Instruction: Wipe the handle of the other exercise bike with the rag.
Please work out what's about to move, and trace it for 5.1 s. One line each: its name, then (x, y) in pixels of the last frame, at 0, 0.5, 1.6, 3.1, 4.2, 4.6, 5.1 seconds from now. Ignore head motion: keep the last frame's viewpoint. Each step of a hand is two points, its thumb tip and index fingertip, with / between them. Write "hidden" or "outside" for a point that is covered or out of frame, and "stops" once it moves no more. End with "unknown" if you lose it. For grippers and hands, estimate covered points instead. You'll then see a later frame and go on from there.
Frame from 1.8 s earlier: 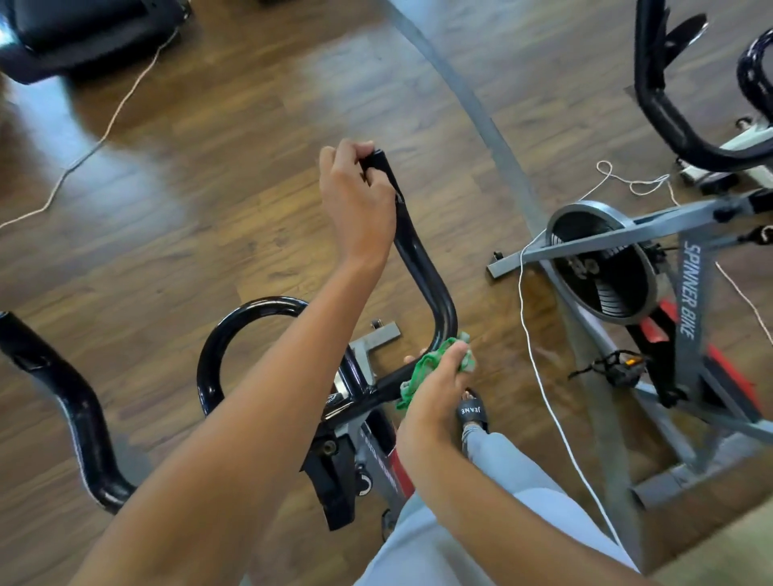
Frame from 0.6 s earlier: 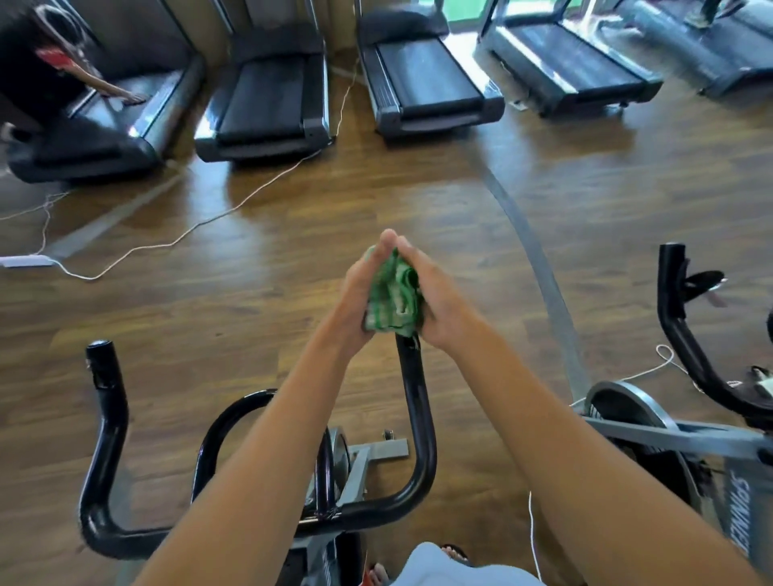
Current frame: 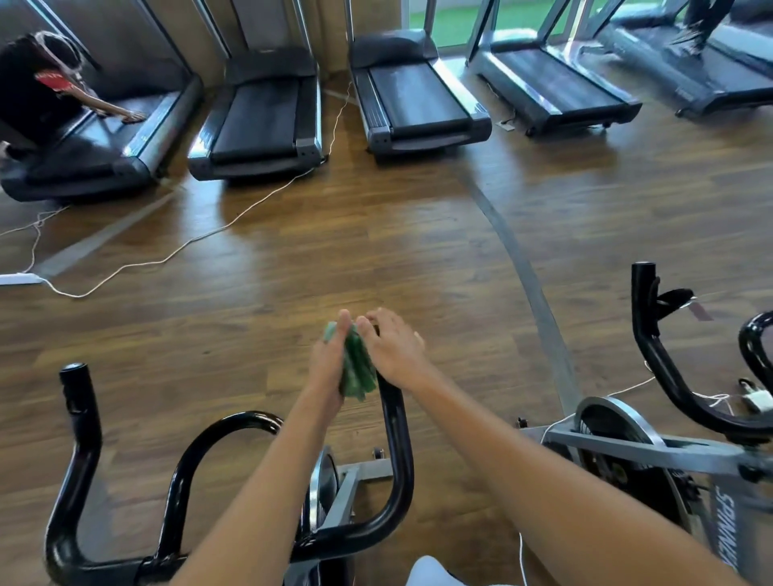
green checkered rag: (355, 362) (380, 399) (272, 477) (158, 581) (169, 502) (172, 478) (259, 403)
left hand: (350, 307)/(367, 326) (359, 331)/(391, 326) (264, 452)/(281, 437) (63, 530)/(63, 497) (70, 533)/(69, 501) (73, 522)/(69, 501) (184, 386)/(186, 372)
right hand: (361, 316)/(364, 312) (366, 324)/(373, 298) (324, 398)/(320, 389) outside/(131, 559) (144, 534)/(165, 516) (142, 488)/(174, 463) (239, 399)/(250, 379)

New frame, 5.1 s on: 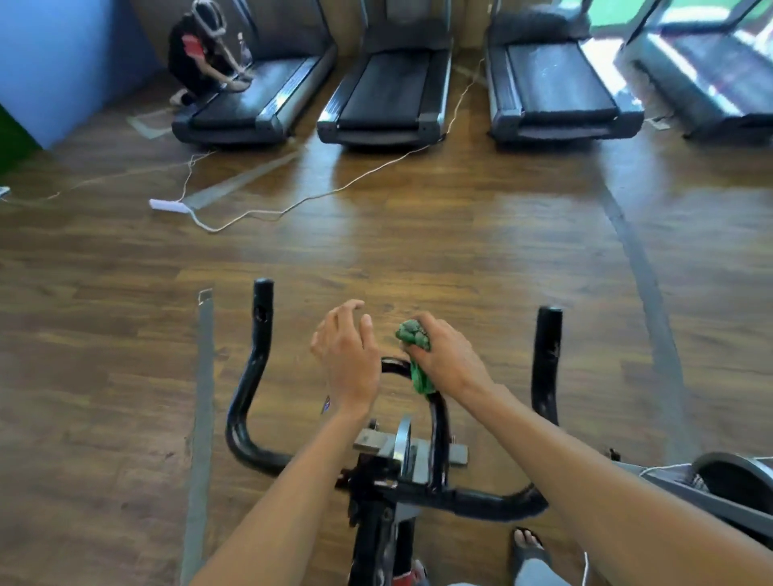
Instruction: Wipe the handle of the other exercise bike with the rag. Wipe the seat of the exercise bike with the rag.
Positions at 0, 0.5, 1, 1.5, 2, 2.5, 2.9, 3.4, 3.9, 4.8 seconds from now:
green checkered rag: (415, 350) (626, 209) (580, 115) (438, 69) (300, 5) outside outside outside outside outside
left hand: (362, 316)/(362, 304) (619, 173)/(618, 178) (578, 107)/(570, 99) (432, 59)/(420, 75) outside/(297, 8) outside outside outside outside outside
right hand: (400, 342)/(409, 326) (623, 175)/(598, 189) (596, 82)/(560, 102) (442, 54)/(434, 45) outside outside outside outside outside outside

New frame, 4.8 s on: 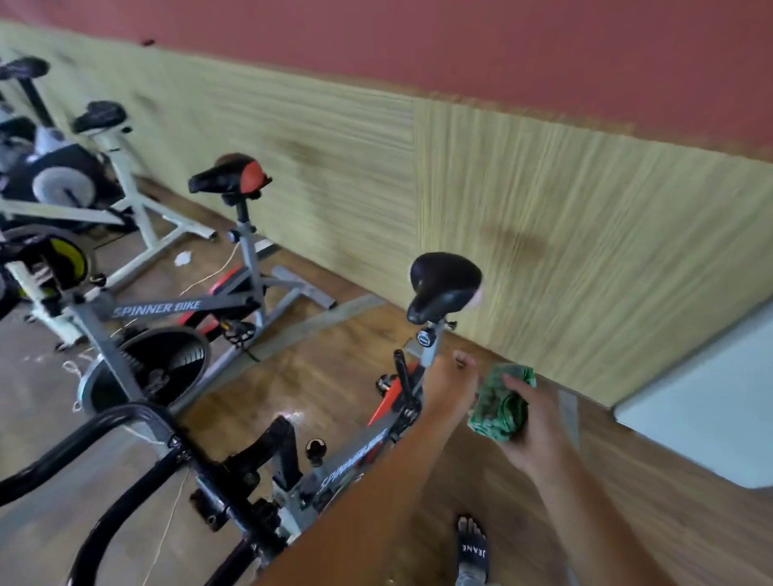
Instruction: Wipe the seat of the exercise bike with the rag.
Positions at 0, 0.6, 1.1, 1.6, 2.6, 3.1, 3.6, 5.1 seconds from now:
green checkered rag: (500, 402) (479, 297) (414, 300) (403, 311) (416, 285) (421, 272) hidden (468, 272)
left hand: (464, 372)/(478, 369) (428, 294)/(435, 292) (405, 298)/(413, 300) (395, 323)/(401, 316) unknown
right hand: (500, 380)/(485, 376) (468, 283)/(469, 278) (417, 314)/(413, 285) (394, 305)/(404, 311) unknown

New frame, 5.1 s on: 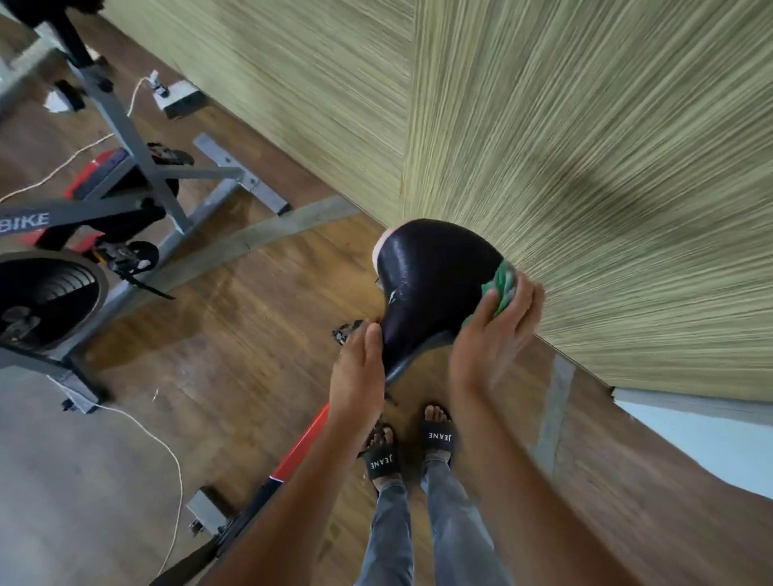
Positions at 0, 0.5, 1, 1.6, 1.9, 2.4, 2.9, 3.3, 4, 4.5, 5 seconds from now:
green checkered rag: (499, 289) (501, 305) (503, 320) (391, 274) (372, 279) (363, 371) (356, 372) (443, 235) (423, 353) (70, 422) hidden

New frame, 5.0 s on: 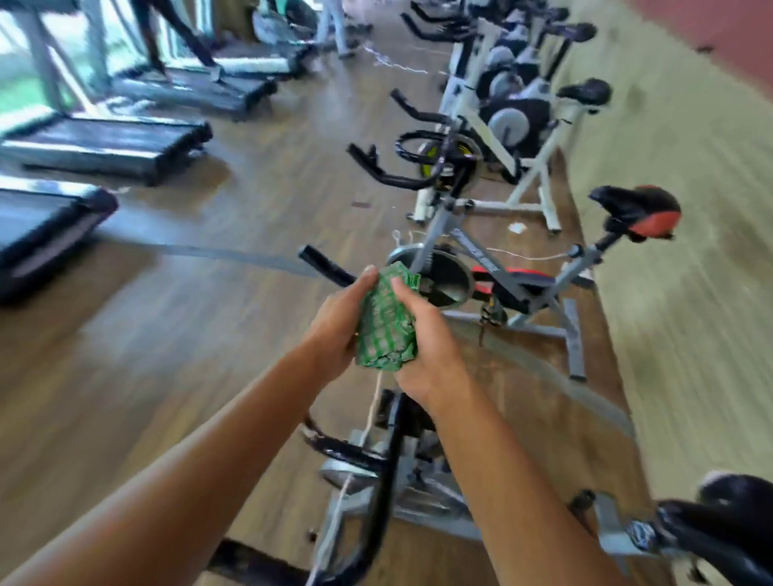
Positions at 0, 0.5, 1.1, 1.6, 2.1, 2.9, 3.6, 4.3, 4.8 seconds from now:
green checkered rag: (386, 320) (120, 351) (152, 250) (253, 221) (282, 164) (418, 153) (553, 151) (626, 204) (621, 210)
left hand: (380, 274)/(398, 293) (114, 312)/(144, 320) (152, 229)/(163, 239) (261, 193)/(275, 211) (276, 141)/(313, 161) (430, 124)/(436, 148) (553, 144)/(565, 155) (619, 199)/(621, 203) (628, 175)/(624, 187)
right hand: (387, 284)/(366, 287) (123, 301)/(101, 316) (165, 216)/(146, 229) (271, 196)/(267, 200) (288, 148)/(296, 156) (414, 145)/(428, 155) (562, 129)/(587, 145) (645, 197)/(633, 191) (628, 204)/(636, 208)

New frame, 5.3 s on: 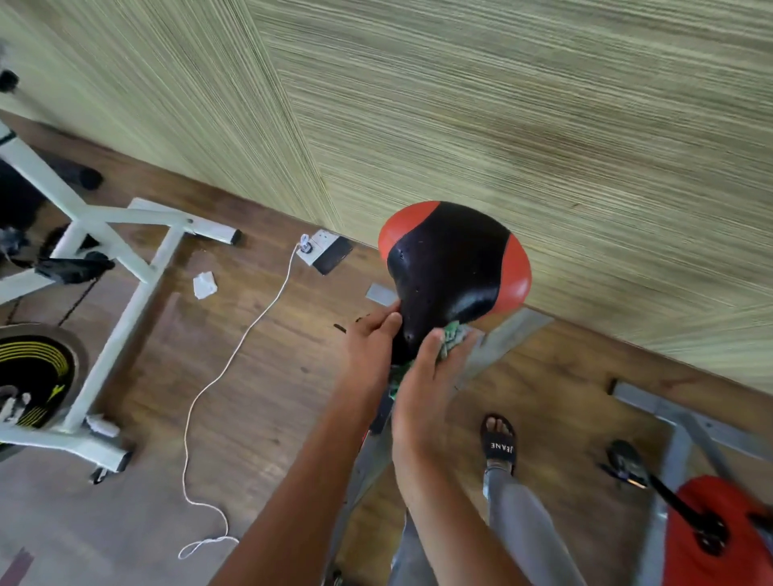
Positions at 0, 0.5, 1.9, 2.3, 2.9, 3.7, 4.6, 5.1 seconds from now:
green checkered rag: (447, 341) (480, 304) hidden (422, 264) (425, 284) hidden hidden hidden
right hand: (445, 325)/(480, 325) (476, 290)/(517, 301) unknown

